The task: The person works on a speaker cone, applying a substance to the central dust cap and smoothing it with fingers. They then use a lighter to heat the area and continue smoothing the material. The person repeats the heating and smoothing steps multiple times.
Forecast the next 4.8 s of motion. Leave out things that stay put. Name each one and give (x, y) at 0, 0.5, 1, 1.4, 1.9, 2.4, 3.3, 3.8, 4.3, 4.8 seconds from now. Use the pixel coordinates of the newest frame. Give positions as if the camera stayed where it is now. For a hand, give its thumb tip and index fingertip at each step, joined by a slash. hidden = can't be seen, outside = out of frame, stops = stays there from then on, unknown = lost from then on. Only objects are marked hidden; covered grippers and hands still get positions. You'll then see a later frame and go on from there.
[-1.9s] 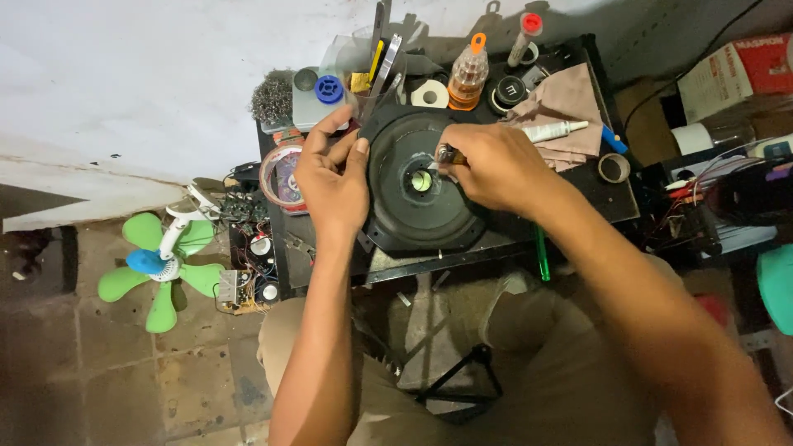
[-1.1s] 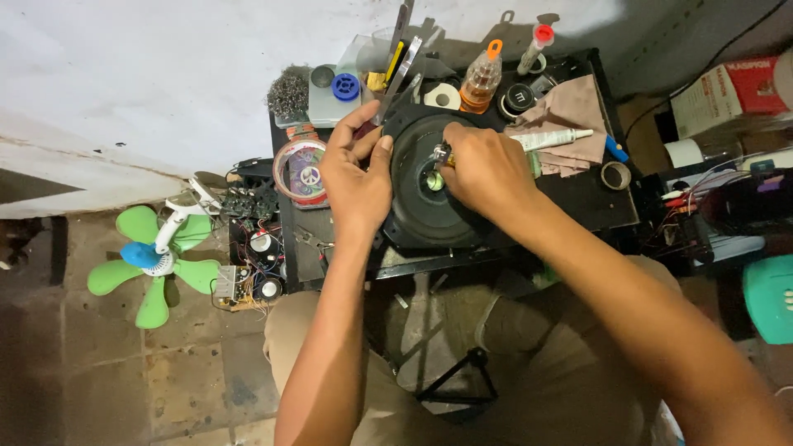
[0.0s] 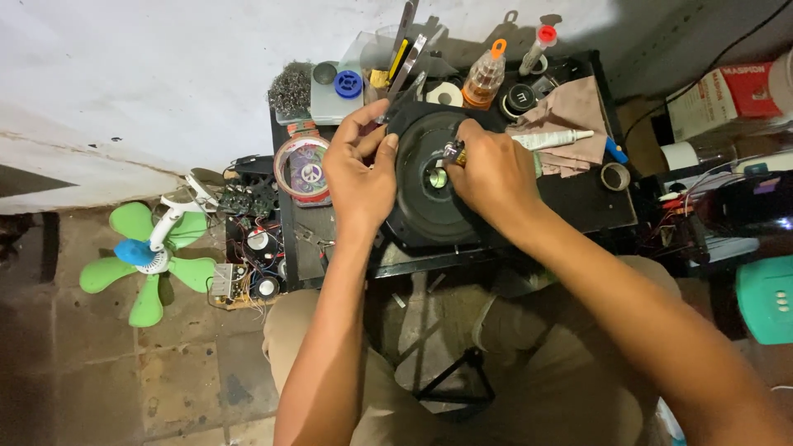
black speaker driver: (436, 176) (437, 177) (438, 177) (437, 177) (437, 176) (439, 177) (451, 172) stops
amber lighter: (456, 152) (459, 152) (461, 150) (461, 149) (459, 155) (465, 165) (517, 154) (504, 161) (517, 168) (544, 167)
small white strip: (440, 164) (440, 163) (441, 163) (440, 163) (441, 163) (445, 165) (480, 154) (481, 158) (486, 165) (489, 169)
left hand: (385, 136)/(380, 102) (387, 138)/(383, 102) (387, 137)/(384, 101) (387, 138)/(385, 103) (386, 140)/(386, 105) (386, 138)/(384, 103) (393, 132)/(392, 102) (389, 128)/(389, 99) (388, 133)/(388, 109) (400, 126)/(402, 97)
right hand: (457, 165)/(467, 149) (455, 162)/(469, 151) (456, 160)/(471, 147) (456, 160)/(471, 148) (456, 166)/(469, 156) (466, 178)/(471, 164) (491, 159)/(493, 149) (488, 164)/(500, 161) (498, 165)/(492, 154) (518, 171)/(518, 149)

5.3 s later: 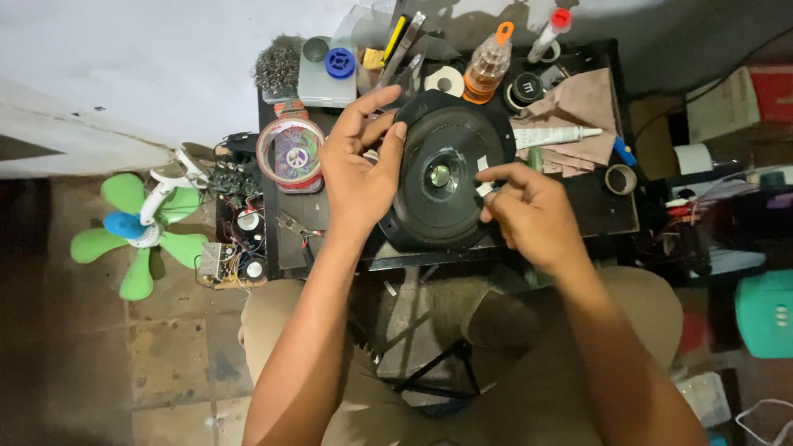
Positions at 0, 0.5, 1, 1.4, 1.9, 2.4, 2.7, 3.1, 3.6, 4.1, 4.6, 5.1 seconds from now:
amber lighter: (492, 195) (470, 203) (470, 201) (470, 203) (470, 203) (531, 184) (516, 181) (504, 180) (488, 183) (480, 180) (472, 214) (474, 224)
small white strip: (483, 166) (483, 166) (483, 166) (483, 166) (483, 166) (483, 166) (482, 168) (482, 181) (449, 193) (447, 193) (452, 183) (451, 186)
right hand: (493, 198)/(477, 176) (482, 201)/(470, 196) (480, 188)/(467, 187) (480, 189)/(467, 189) (479, 188)/(468, 189) (530, 172)/(524, 144) (484, 178)/(494, 154) (484, 174)/(485, 168) (456, 183)/(463, 177) (452, 180)/(470, 173) (460, 202)/(455, 192) (470, 219)/(448, 196)

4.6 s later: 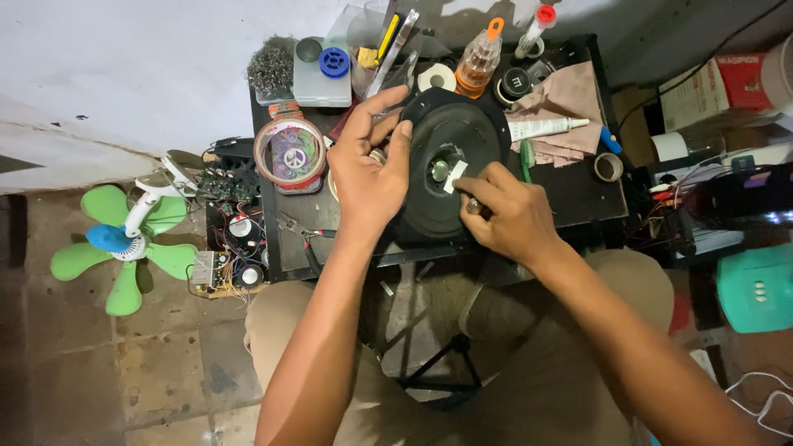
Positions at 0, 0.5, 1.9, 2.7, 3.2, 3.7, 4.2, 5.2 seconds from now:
amber lighter: (475, 206) (478, 214) (478, 218) (479, 215) (480, 215) (481, 216) (497, 194) (510, 195)
small white strip: (455, 176) (454, 178) (453, 178) (453, 178) (453, 178) (452, 177) (455, 179) (469, 208)
right hand: (463, 194)/(457, 185) (473, 210)/(451, 189) (476, 224)/(448, 193) (479, 221)/(450, 190) (480, 220)/(451, 187) (481, 221)/(452, 184) (472, 194)/(466, 179) (482, 200)/(484, 194)

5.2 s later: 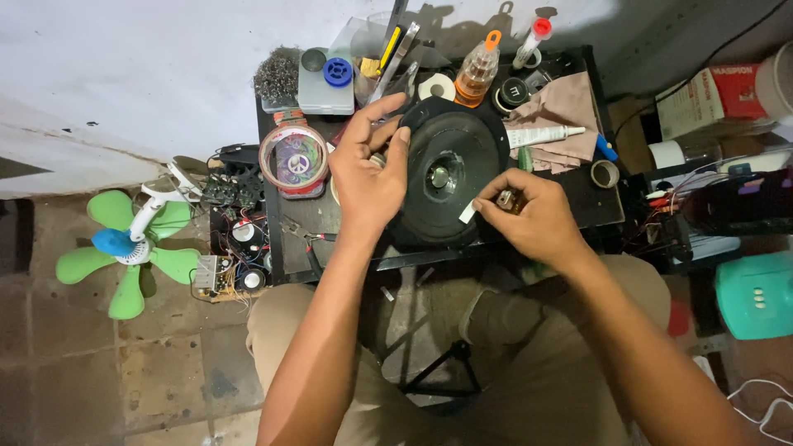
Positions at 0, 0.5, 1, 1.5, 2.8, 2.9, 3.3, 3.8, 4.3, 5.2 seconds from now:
amber lighter: (508, 199) (491, 177) (472, 173) (475, 167) (474, 164) (471, 168) stops
small white strip: (468, 212) (455, 186) (449, 180) (450, 169) stops
right hand: (481, 204)/(482, 198) (464, 175)/(462, 170) (457, 176)/(463, 163) (454, 175)/(476, 166) stops

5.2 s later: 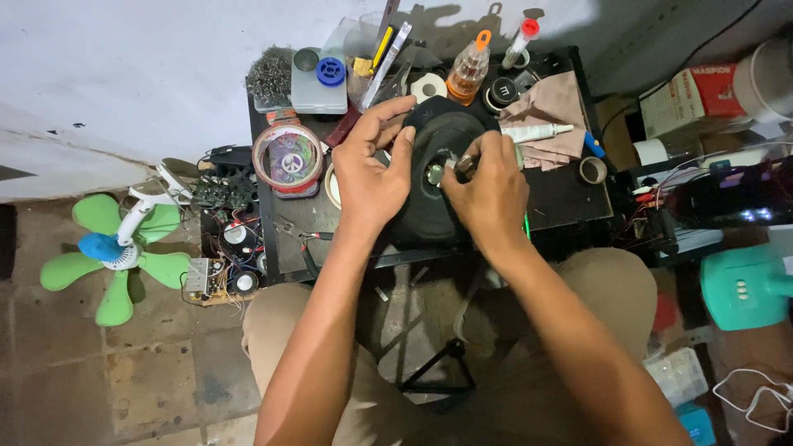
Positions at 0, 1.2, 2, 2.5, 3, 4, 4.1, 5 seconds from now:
amber lighter: (465, 165) (554, 153) (542, 185) (541, 186) (527, 175) (504, 161) (503, 162) (500, 166)
small white strip: (449, 165) (507, 155) hidden hidden hidden hidden hidden hidden
left hand: (403, 127)/(407, 93) (401, 123)/(407, 90) (387, 121)/(390, 88) (382, 118)/(386, 85) (380, 116)/(386, 85) (401, 124)/(395, 93) stops
right hand: (451, 172)/(474, 159) (527, 157)/(527, 150) (525, 197)/(541, 194) (523, 199)/(538, 191) (509, 184)/(513, 157) (460, 167)/(508, 145) (458, 169)/(509, 144) (451, 184)/(506, 137)

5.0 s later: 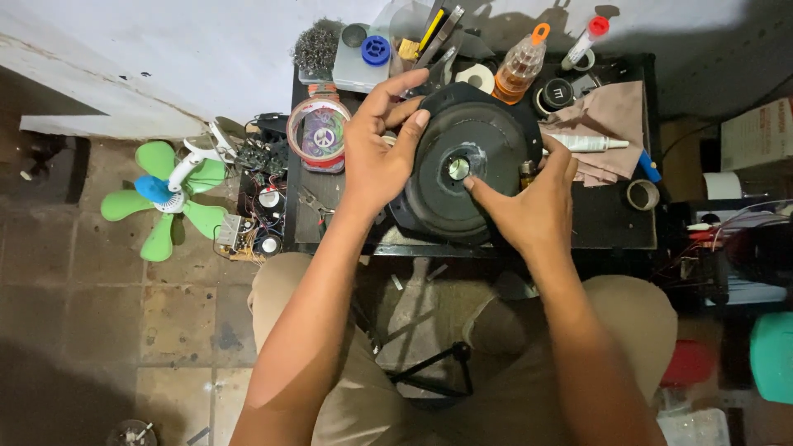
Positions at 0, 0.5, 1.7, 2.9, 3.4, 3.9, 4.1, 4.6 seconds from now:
black speaker driver: (462, 167) (462, 163) (468, 158) (467, 167) (475, 174) (482, 175) stops
amber lighter: (528, 172) (550, 165) (552, 208) (477, 322) (613, 244) (576, 222) (579, 210) (547, 228)
thin red-handled tool: hidden hidden hidden (456, 280) (593, 212) (588, 192) (589, 186) (589, 186)
left hand: (424, 113)/(423, 76) (415, 106)/(406, 69) (410, 104)/(399, 70) (411, 106)/(394, 72) (425, 110)/(420, 66) (436, 112)/(433, 68) (434, 111)/(427, 63) (445, 121)/(438, 76)
right hand: (471, 182)/(541, 141) (527, 158)/(530, 132) (533, 220)/(521, 217) (468, 322)/(485, 343) (605, 253)/(615, 246) (556, 223)/(568, 221) (554, 204)/(565, 197) (547, 209)/(531, 199)

